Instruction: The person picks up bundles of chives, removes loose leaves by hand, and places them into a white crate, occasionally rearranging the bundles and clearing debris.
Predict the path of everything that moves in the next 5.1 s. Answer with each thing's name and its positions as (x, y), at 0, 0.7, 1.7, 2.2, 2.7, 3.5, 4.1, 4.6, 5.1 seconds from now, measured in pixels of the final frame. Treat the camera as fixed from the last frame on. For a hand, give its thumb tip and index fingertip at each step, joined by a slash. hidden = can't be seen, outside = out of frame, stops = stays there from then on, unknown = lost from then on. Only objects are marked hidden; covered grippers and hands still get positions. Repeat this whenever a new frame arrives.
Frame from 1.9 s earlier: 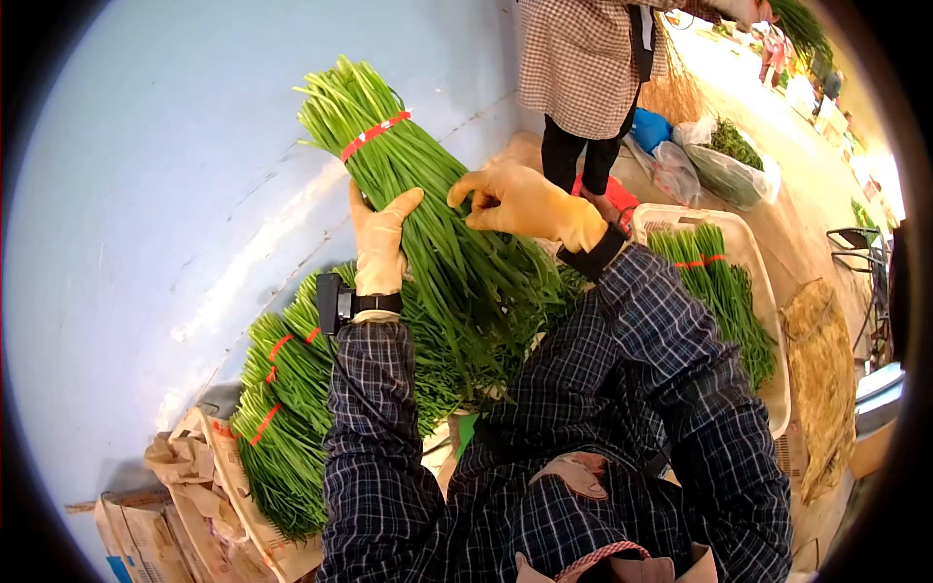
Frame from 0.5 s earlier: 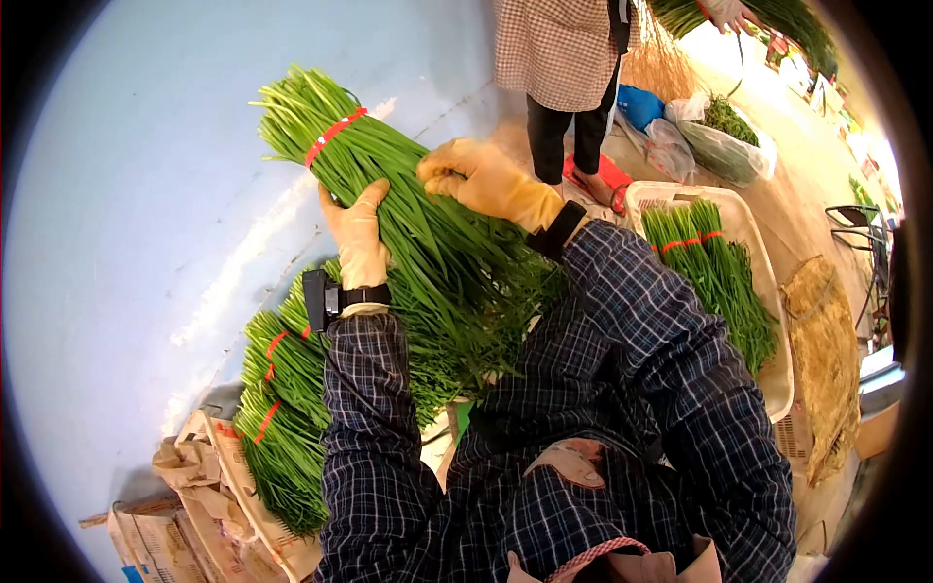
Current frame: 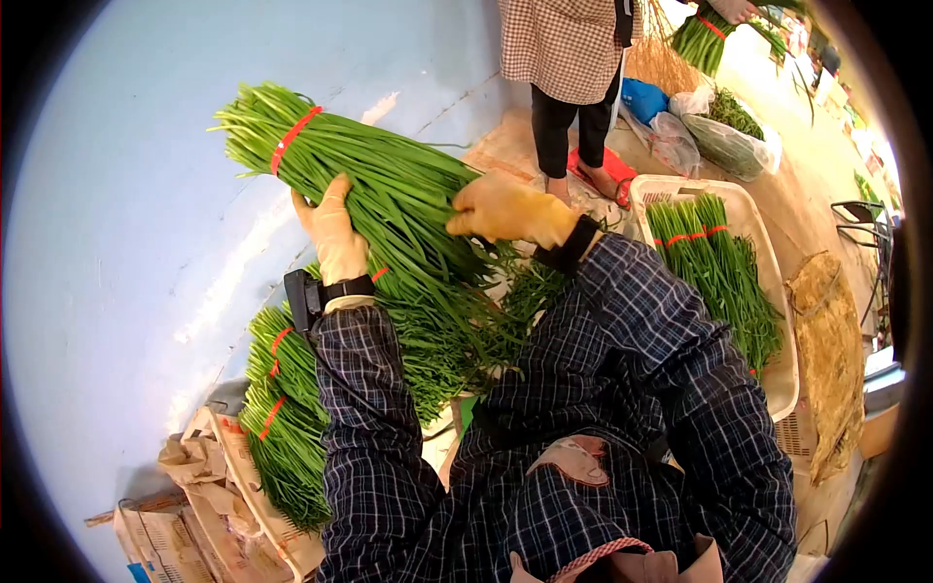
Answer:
chive bundle with red band: (367, 189) (317, 186) (331, 197) (340, 207) (320, 221) (321, 243) (330, 194) (334, 188) (326, 182)
left hand: (345, 171)/(303, 166) (267, 182)/(251, 182) (256, 196)/(281, 171) (270, 210)/(289, 186) (246, 223)/(266, 193) (297, 312)/(311, 273) (250, 204)/(268, 178) (244, 198)/(263, 171) (246, 195)/(260, 170)
right hand: (452, 227)/(467, 212) (456, 220)/(473, 196) (467, 210)/(466, 191) (479, 200)/(479, 189) (480, 173)/(480, 144) (435, 243)/(448, 245) (520, 191)/(510, 186) (490, 199)/(484, 232) (513, 182)/(499, 190)

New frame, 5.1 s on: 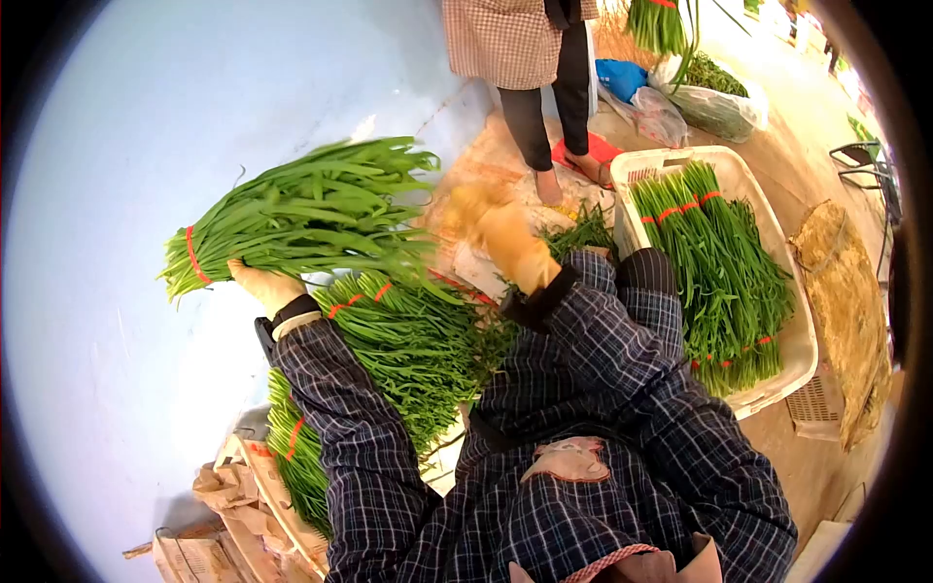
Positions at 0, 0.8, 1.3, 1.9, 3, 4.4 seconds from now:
chive bundle with red band: (299, 219) (293, 206) (420, 205) (560, 208) (569, 249) (612, 267)
left hand: (229, 242)/(239, 217) (231, 232)/(243, 206) (428, 268)/(363, 225) (605, 202)/(502, 34) (605, 239)/(572, 148) (628, 288)/(629, 196)
right hand: (460, 191)/(449, 200) (479, 216)/(475, 194) (448, 237)/(420, 89) (549, 214)/(570, 128) (629, 162)/(683, 138) (649, 285)/(660, 269)

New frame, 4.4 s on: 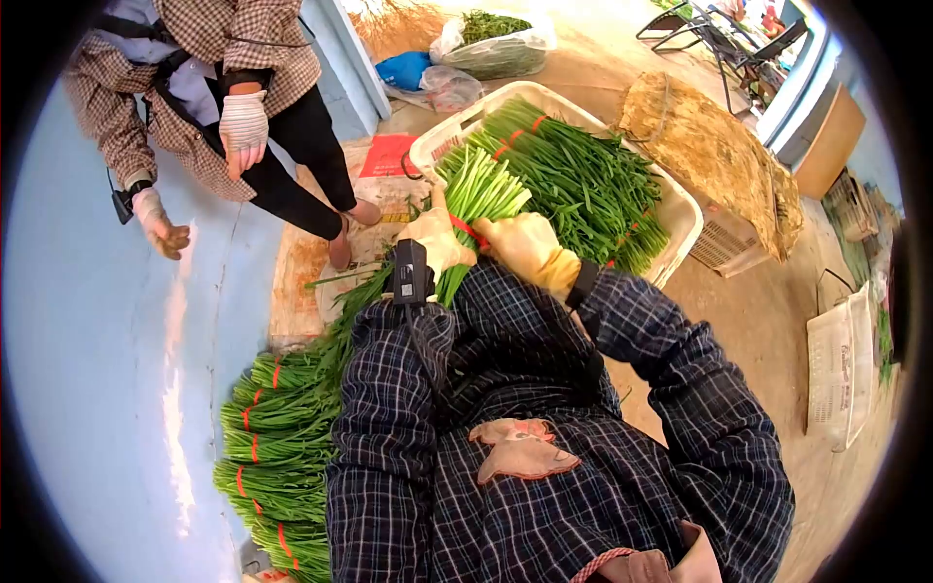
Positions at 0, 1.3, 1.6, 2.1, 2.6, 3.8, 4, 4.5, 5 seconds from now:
chive bundle with red band: (445, 248) (431, 247) (402, 143) (522, 290) (509, 264) (517, 333) stops
chive bundle with red band: hidden hidden hidden hidden hidden (353, 512) (353, 512) (347, 521) (342, 528)
left hand: (469, 257)/(429, 180) (469, 252)/(428, 180) (447, 153)/(327, 122) (462, 282)/(519, 242) (548, 302)/(528, 265) (482, 268)/(416, 266) (356, 400)/(313, 398) (319, 511)/(318, 541) (309, 562)/(299, 543)
right hand: (485, 243)/(487, 225) (481, 236)/(483, 246) (456, 127)/(450, 142) (557, 340)/(557, 333) (599, 301)/(586, 274) (552, 346)/(558, 299) (564, 340)/(564, 304) (596, 327)/(595, 287) (388, 471)/(323, 415)

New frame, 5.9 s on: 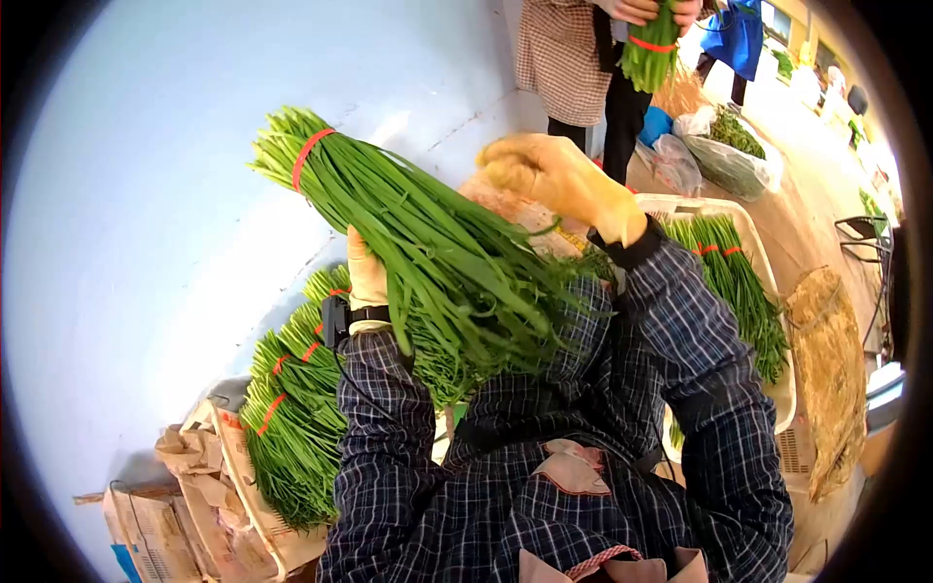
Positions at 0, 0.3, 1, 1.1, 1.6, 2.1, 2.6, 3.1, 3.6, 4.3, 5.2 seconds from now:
chive bundle with red band: (408, 240) (392, 238) (302, 207) (291, 219) (303, 210) (301, 220) (319, 218) (308, 224) (326, 226) (324, 240) (738, 282)
left hand: (351, 220)/(388, 194) (337, 207)/(342, 193) (240, 185)/(231, 189) (232, 201)/(217, 208) (239, 202)/(230, 205) (239, 227)/(246, 207) (237, 230)/(258, 189) (231, 233)/(250, 201) (257, 226)/(274, 195) (282, 235)/(283, 207) (731, 286)/(752, 300)
right hand: (488, 172)/(487, 155) (434, 226)/(443, 205) (513, 231)/(514, 229) (527, 227)/(520, 226) (456, 238)/(454, 245) (451, 175)/(449, 161) (480, 246)/(470, 216) (520, 213)/(513, 224) (532, 242)/(513, 242) (506, 173)/(489, 187) (801, 335)/(766, 327)

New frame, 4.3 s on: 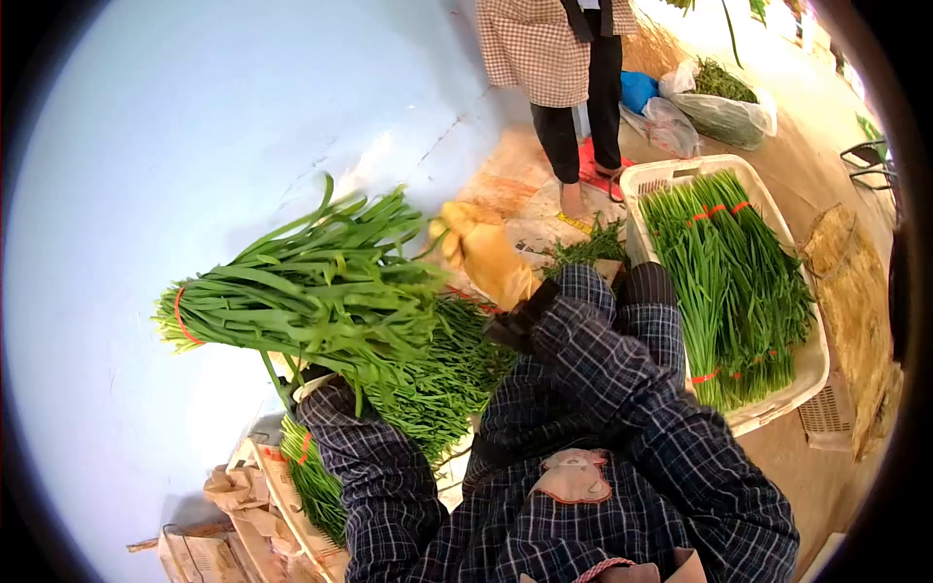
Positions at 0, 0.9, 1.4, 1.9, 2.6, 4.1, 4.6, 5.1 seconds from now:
chive bundle with red band: (303, 296) (731, 268) (703, 312) (700, 324) (701, 309) stops
chive bundle with red band: hidden hidden hidden hidden hidden (366, 362) (329, 326) (405, 289)
left hand: (263, 301)/(263, 271) (736, 265)/(762, 278) (723, 340)/(725, 342) (698, 332)/(729, 325) (660, 295)/(678, 264) (358, 331)/(335, 349) (300, 331)/(311, 310) (362, 273)/(395, 240)
right hand: (450, 201)/(436, 220) (820, 313)/(783, 304) (713, 355)/(744, 322) (693, 355)/(731, 333) (724, 208)/(719, 194) (640, 253)/(621, 219) (407, 266)/(386, 222) (426, 298)/(438, 275)

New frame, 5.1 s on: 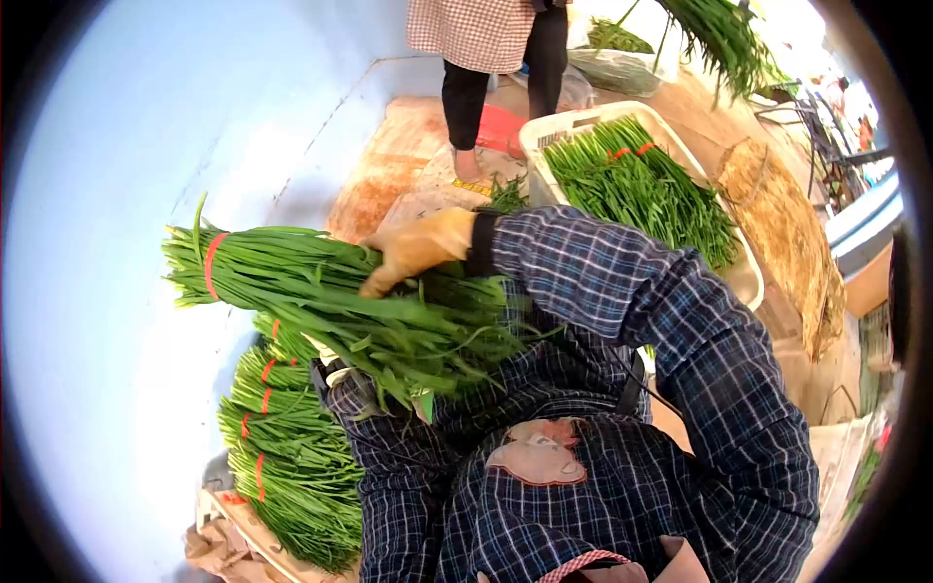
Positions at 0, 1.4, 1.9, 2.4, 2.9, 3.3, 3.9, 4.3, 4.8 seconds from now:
chive bundle with red band: (335, 291) (408, 266) (285, 308) (290, 296) (289, 285) (288, 289) (304, 281) (296, 284) (375, 220)
left hand: (279, 282)/(311, 232) (315, 282)/(340, 248) (234, 318)/(249, 282) (235, 306)/(251, 271) (229, 303)/(242, 276) (230, 301)/(244, 274) (230, 306)/(243, 271) (235, 312)/(246, 276) (336, 226)/(310, 201)
right hand: (365, 297)/(369, 265) (644, 318)/(628, 320) (435, 307)/(436, 256) (471, 219)/(459, 236) (448, 210)/(433, 211) (437, 329)/(440, 325) (428, 242)/(428, 232) (492, 218)/(492, 166) (593, 305)/(583, 286)

